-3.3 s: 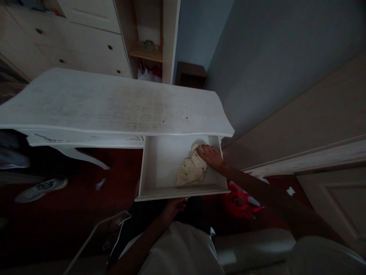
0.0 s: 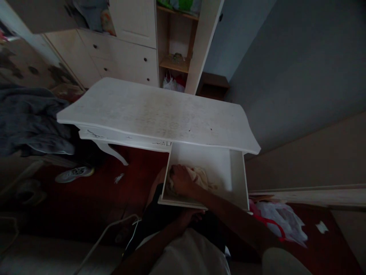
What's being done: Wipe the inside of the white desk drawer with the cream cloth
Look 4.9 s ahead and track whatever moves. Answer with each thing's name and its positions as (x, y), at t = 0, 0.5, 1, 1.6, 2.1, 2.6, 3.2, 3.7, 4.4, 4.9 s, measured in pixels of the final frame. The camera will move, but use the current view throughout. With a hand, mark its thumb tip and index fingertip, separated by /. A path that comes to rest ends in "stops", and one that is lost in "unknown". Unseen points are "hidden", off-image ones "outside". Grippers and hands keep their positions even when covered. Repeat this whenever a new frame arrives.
cream cloth: (194, 178) (194, 183) (194, 179) (190, 173) (197, 181) (216, 183) (210, 167) (193, 164) (198, 180) (217, 185)
right hand: (173, 179)/(172, 174) (170, 187)/(171, 176) (170, 182)/(171, 170) (173, 169)/(172, 157) (176, 193)/(170, 187) (204, 187)/(196, 178) (208, 153)/(214, 150) (178, 154)/(183, 146) (181, 190)/(174, 187) (217, 189)/(208, 181)

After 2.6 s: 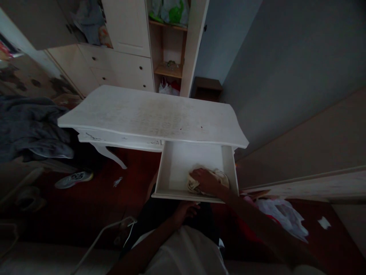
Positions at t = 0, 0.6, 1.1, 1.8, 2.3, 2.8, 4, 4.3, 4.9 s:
cream cloth: (209, 178) (203, 163) (186, 161) (192, 175) (210, 180) (210, 166) (183, 158) (176, 156) (201, 123)
right hand: (197, 182)/(190, 174) (200, 150)/(206, 147) (172, 152)/(176, 144) (175, 186)/(168, 183) (209, 183)/(201, 177) (211, 167)/(204, 159) unknown

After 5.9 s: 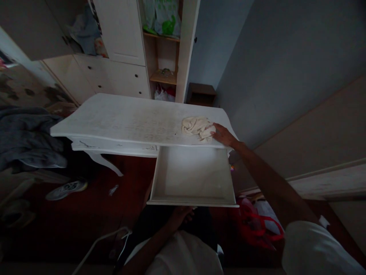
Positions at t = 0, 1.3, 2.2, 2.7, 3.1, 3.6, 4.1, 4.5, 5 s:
white desk drawer: (193, 178) (194, 174) (192, 158) (193, 152) stops
left hand: (192, 206)/(193, 210) (193, 198)/(194, 201) (191, 164)/(193, 167) (191, 151)/(192, 153) (192, 149)/(193, 153) (151, 128)/(153, 129) (143, 127)/(143, 127) stops
right hand: (211, 134)/(212, 125) (217, 138)/(217, 133) (217, 138)/(218, 133) (217, 138)/(218, 133) (217, 138)/(218, 133) (217, 137)/(218, 133) (212, 148)/(216, 128) (216, 149)/(216, 137) (209, 134)/(219, 122)

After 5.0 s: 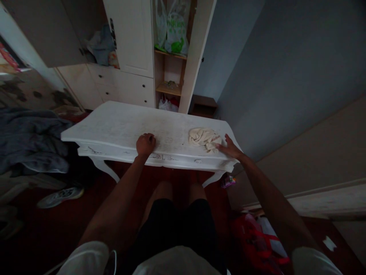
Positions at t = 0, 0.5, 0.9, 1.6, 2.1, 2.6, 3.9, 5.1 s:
cream cloth: (204, 139) (198, 136) (176, 174) (164, 164) (187, 171) (218, 171) (163, 167) (215, 175)
right hand: (216, 146)/(225, 135) (196, 137)/(201, 133) (180, 174)/(180, 165) (166, 168)/(161, 166) (192, 175)/(187, 169) (219, 175)/(221, 168) (166, 171)/(164, 163) (218, 178)/(218, 169)

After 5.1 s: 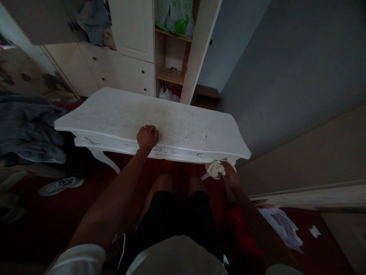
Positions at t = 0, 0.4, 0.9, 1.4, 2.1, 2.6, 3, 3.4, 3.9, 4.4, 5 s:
cream cloth: (217, 170) (222, 165) (175, 173) (160, 162) (165, 176) (205, 131) (201, 132) (207, 132) stops
right hand: (219, 172)/(220, 163) (225, 168)/(228, 161) (179, 176)/(176, 169) (162, 164)/(159, 158) (170, 176)/(166, 166) (208, 132)/(208, 123) (204, 134)/(204, 125) (225, 135)/(225, 127) (241, 140)/(237, 141) (249, 143)/(248, 147) (206, 157)/(199, 161)

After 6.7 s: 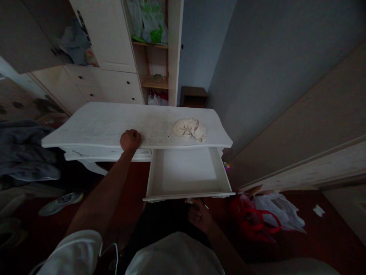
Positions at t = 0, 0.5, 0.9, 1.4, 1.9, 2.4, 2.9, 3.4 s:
cream cloth: (190, 129) (190, 129) (190, 129) (190, 129) (193, 135) (163, 161) (170, 159) (168, 156)
left hand: (137, 134)/(137, 133) (138, 134)/(137, 134) (138, 135)/(138, 133) (197, 130)/(186, 112) (196, 135)/(191, 124) (168, 162)/(162, 152) (178, 162)/(165, 156) (171, 156)/(160, 152)
right hand: (193, 198)/(189, 203) (191, 204)/(187, 209) stops

